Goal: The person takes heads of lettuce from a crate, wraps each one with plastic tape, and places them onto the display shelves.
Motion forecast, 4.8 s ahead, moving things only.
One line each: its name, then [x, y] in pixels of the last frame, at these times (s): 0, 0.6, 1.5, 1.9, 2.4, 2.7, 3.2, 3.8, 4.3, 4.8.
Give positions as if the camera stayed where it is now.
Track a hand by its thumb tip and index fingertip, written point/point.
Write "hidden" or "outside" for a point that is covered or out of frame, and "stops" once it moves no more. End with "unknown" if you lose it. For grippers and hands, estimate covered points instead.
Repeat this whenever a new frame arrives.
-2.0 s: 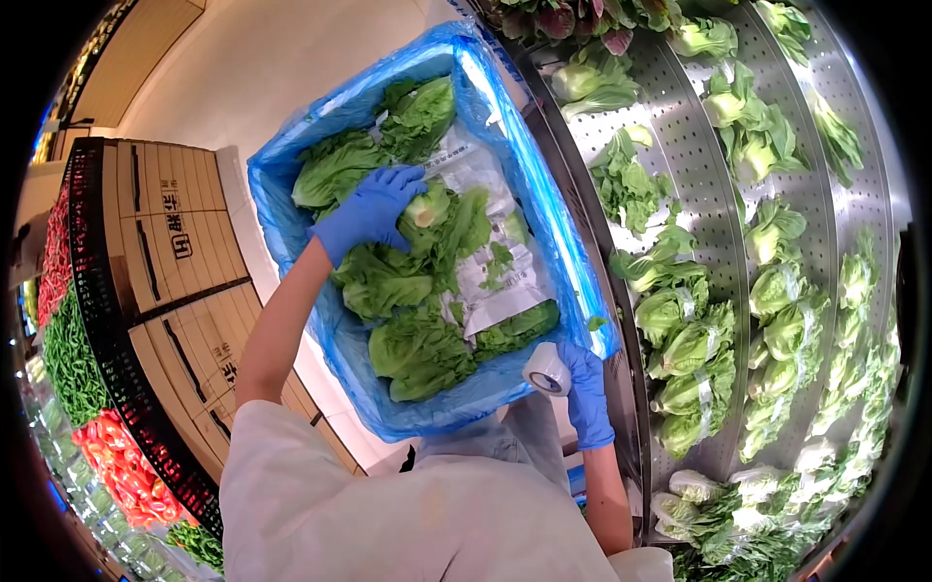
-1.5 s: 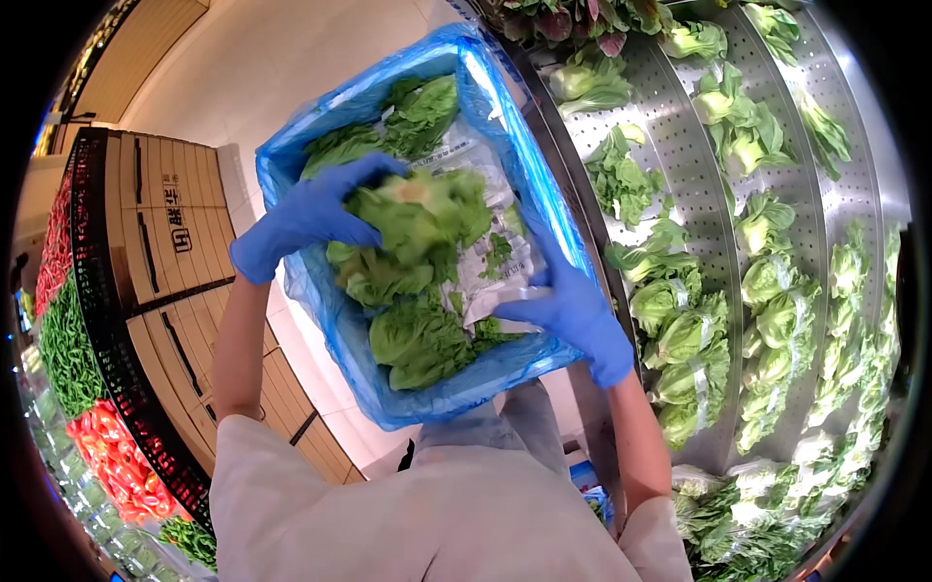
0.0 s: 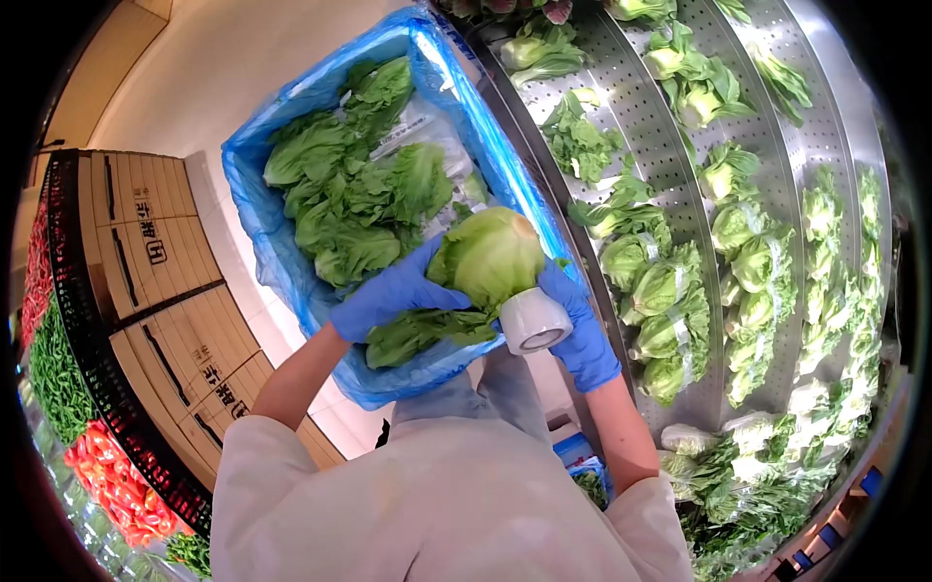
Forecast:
large romaine lettuce head: [484, 262] [552, 302] [581, 282] [594, 291] [596, 286] [610, 311] [613, 303] [586, 343] [614, 345] [630, 328]
roll of clear plastic tape: [534, 322] [615, 359] [626, 358] [622, 364] [632, 366] [636, 382] [642, 382] [653, 416] [646, 429] [648, 414]
left hand: [471, 312]/[474, 242] [552, 330]/[549, 269] [578, 331]/[546, 247] [588, 351]/[568, 259] [589, 342]/[559, 251] [590, 366]/[582, 266] [596, 357]/[584, 268] [584, 376]/[570, 290] [601, 412]/[586, 311] [607, 385]/[594, 306]
right hand: [545, 273]/[522, 261] [625, 340]/[631, 310] [619, 354]/[644, 321] [610, 360]/[637, 326] [613, 376]/[644, 345] [623, 395]/[656, 364] [621, 403]/[655, 373] [647, 422]/[677, 378] [624, 436]/[658, 397] [622, 428]/[652, 397]

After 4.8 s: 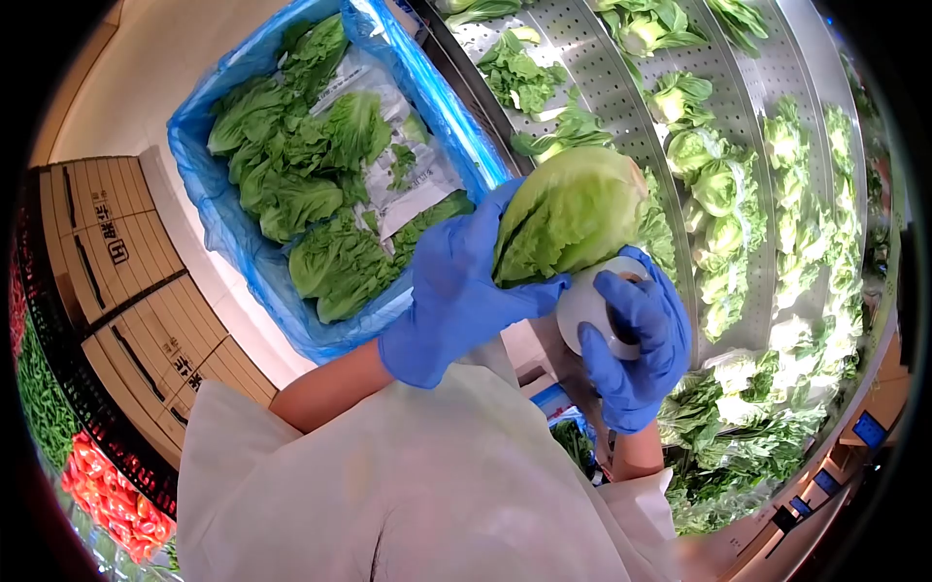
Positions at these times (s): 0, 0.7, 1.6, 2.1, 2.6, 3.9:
large romaine lettuce head: [568, 218] [570, 223] [595, 226] [575, 213] [522, 234] [558, 221]
roll of clear plastic tape: [601, 308] [607, 318] [615, 323] [606, 316] [620, 344] [584, 307]
left hand: [552, 287]/[523, 197] [561, 305]/[531, 189] [546, 301]/[531, 182] [546, 287]/[525, 181] [523, 259]/[521, 193] [556, 289]/[523, 196]
right hand: [573, 331]/[601, 283] [585, 332]/[614, 290] [600, 342]/[632, 295] [577, 341]/[631, 281] [606, 361]/[634, 265] [536, 348]/[600, 232]

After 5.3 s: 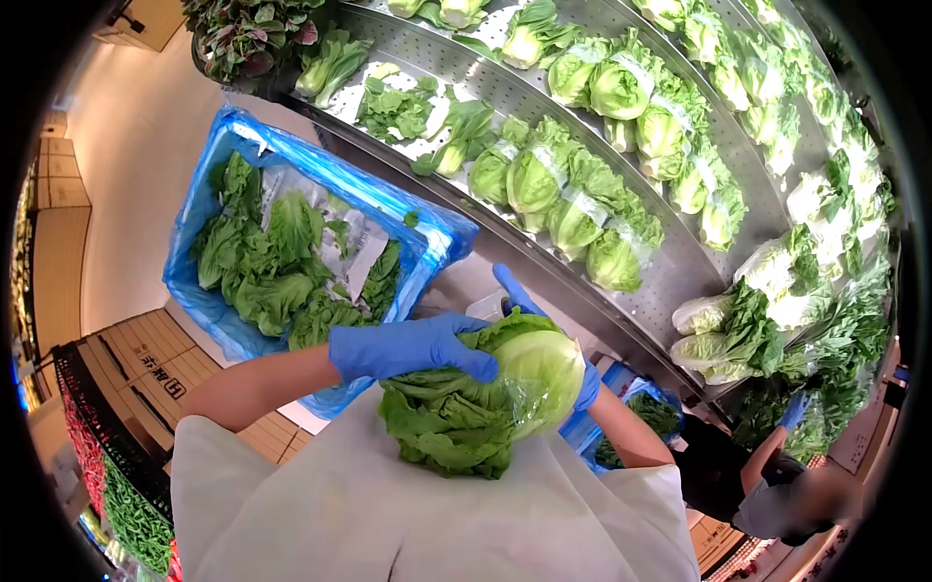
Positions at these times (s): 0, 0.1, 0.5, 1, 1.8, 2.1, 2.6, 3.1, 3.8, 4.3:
large romaine lettuce head: [488, 390] [494, 397] [509, 410] [501, 415] [433, 282] [534, 365] [602, 410] [590, 419] [573, 394] [597, 298]
roll of clear plastic tape: [492, 308] [496, 307] [528, 281] [548, 250] [572, 345] [596, 328] [627, 306] [631, 308] [671, 349] [680, 384]
left hand: [504, 374]/[510, 347] [514, 386]/[512, 349] [531, 404]/[532, 358] [515, 427]/[493, 352] [417, 256]/[432, 237] [544, 326]/[542, 291] [623, 417]/[610, 371] [597, 425]/[594, 365] [599, 368]/[591, 335] [595, 264]/[597, 264]
right hand: [515, 322]/[498, 275] [514, 323]/[501, 265] [544, 273]/[528, 228] [563, 263]/[562, 192] [564, 391]/[550, 292] [554, 382]/[553, 321] [641, 346]/[612, 271] [640, 339]/[624, 272] [668, 376]/[651, 318] [665, 424]/[693, 315]

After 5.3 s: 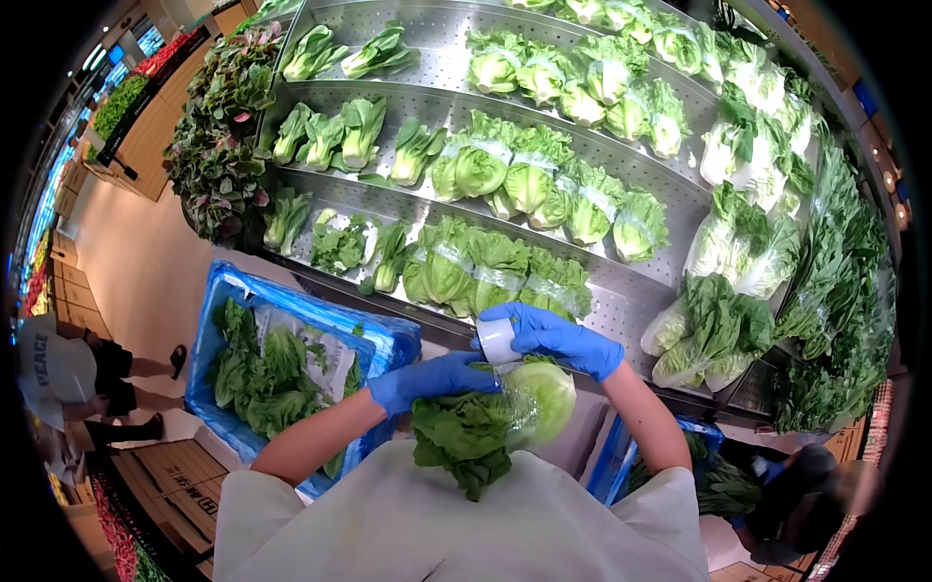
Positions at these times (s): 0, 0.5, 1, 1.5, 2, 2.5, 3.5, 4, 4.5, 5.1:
large romaine lettuce head: [492, 422] [466, 355] [479, 378] [477, 406] [444, 370] [524, 195] [523, 72] [523, 72] hidden hidden
roll of clear plastic tape: [499, 340] [519, 352] [533, 382] [541, 382] [566, 372] [611, 383] [597, 322] [507, 353] [374, 384] [333, 400]
left hand: [500, 385]/[511, 373] [456, 334]/[468, 336] [478, 352]/[495, 330] [433, 344]/[475, 346] [425, 283]/[482, 279] [583, 212]/[592, 156] [547, 42]/[586, 36] [278, 370]/[274, 364] [250, 362]/[242, 361] [242, 321]/[225, 317]
right hand: [515, 342]/[485, 319] [517, 374]/[502, 322] [526, 389]/[515, 359] [542, 393]/[535, 361] [552, 386]/[558, 374] [620, 368]/[608, 369] [618, 304]/[603, 303] [512, 318]/[508, 332] [372, 354]/[371, 368] [333, 374]/[333, 383]

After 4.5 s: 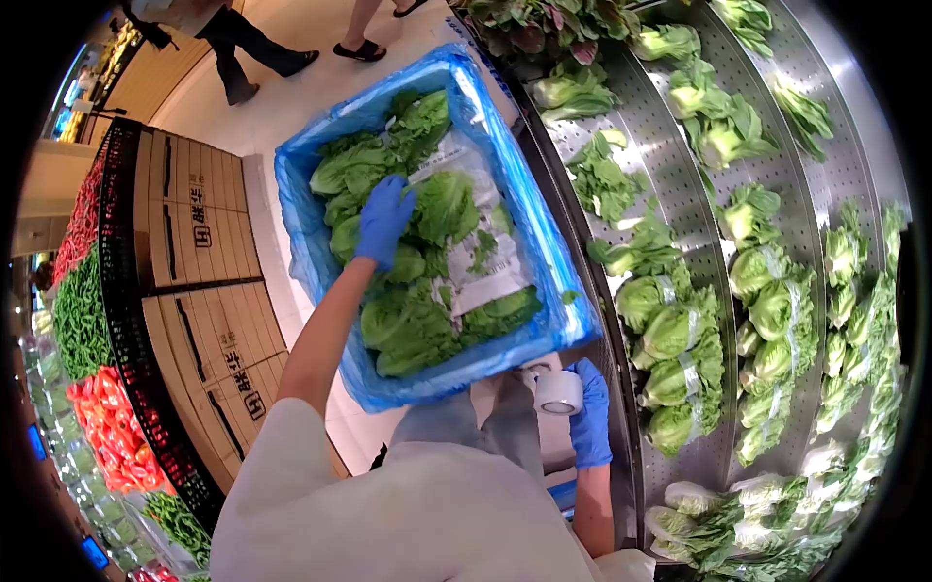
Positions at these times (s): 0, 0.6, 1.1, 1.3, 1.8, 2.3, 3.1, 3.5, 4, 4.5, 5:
roll of clear plastic tape: [558, 391] [499, 361] [510, 375] [517, 396] [509, 399] [482, 390] [441, 374] [444, 358] [444, 334] [422, 369] [425, 367]
slender green lettuce head: [418, 125] [422, 114] [429, 208] [457, 208] [449, 225] stops
loose leafy lettuce head: [408, 324] [408, 324] [408, 324] [408, 324] [408, 324] [410, 326] [418, 309] [439, 306] [368, 306] [373, 315] [368, 317]
left hand: [412, 195]/[400, 183] [429, 132]/[412, 109] [424, 222]/[414, 195] [471, 236]/[452, 197] [355, 292]/[347, 281] [390, 314]/[370, 306] [398, 320]/[397, 289] [440, 337]/[436, 301] [341, 249]/[373, 248] [344, 264]/[390, 259] [343, 312]/[394, 258]
right hand: [585, 365]/[570, 374] [525, 336]/[514, 341] [534, 353]/[524, 353] [544, 376]/[534, 378] [534, 378]/[523, 379] [506, 365]/[495, 364] [440, 338]/[449, 329] [435, 326]/[459, 319] [430, 308]/[436, 263] [403, 367]/[419, 315] [405, 341]/[429, 324]

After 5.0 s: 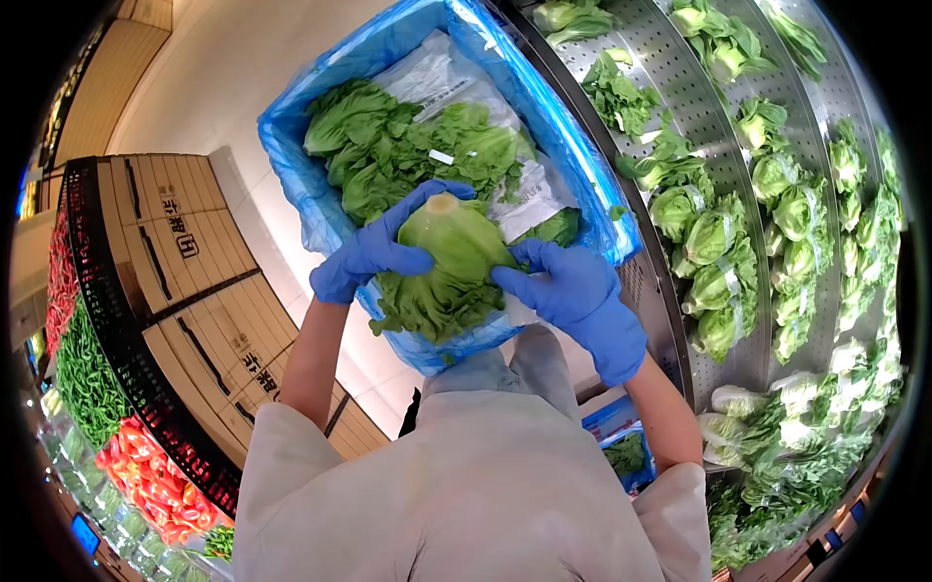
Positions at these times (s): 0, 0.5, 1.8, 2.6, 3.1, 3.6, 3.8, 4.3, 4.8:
roll of clear plastic tape: [524, 306] [548, 303] [576, 253] [560, 308] [601, 310] [601, 310] [597, 301] [658, 356] hidden
loose leafy lettuce head: [443, 265] [449, 263] [384, 254] [466, 268] [538, 276] [543, 275] [533, 269] [596, 306] [642, 401]
single lettuce leaf: hidden hidden [527, 235] [538, 198] stops
left hand: [429, 261]/[464, 189] [446, 266]/[476, 198] [382, 256]/[383, 201] [439, 258]/[463, 252] [546, 279]/[520, 208] [558, 286]/[526, 206] [548, 265]/[519, 202] [593, 267]/[603, 267] [647, 376]/[638, 366]
right hand: [501, 281]/[515, 258] [516, 284]/[533, 277] [545, 237]/[558, 223] [556, 267]/[534, 261] [609, 327]/[604, 252] [593, 323]/[597, 258] [590, 309]/[591, 261] [654, 365]/[650, 332] [615, 378]/[596, 351]

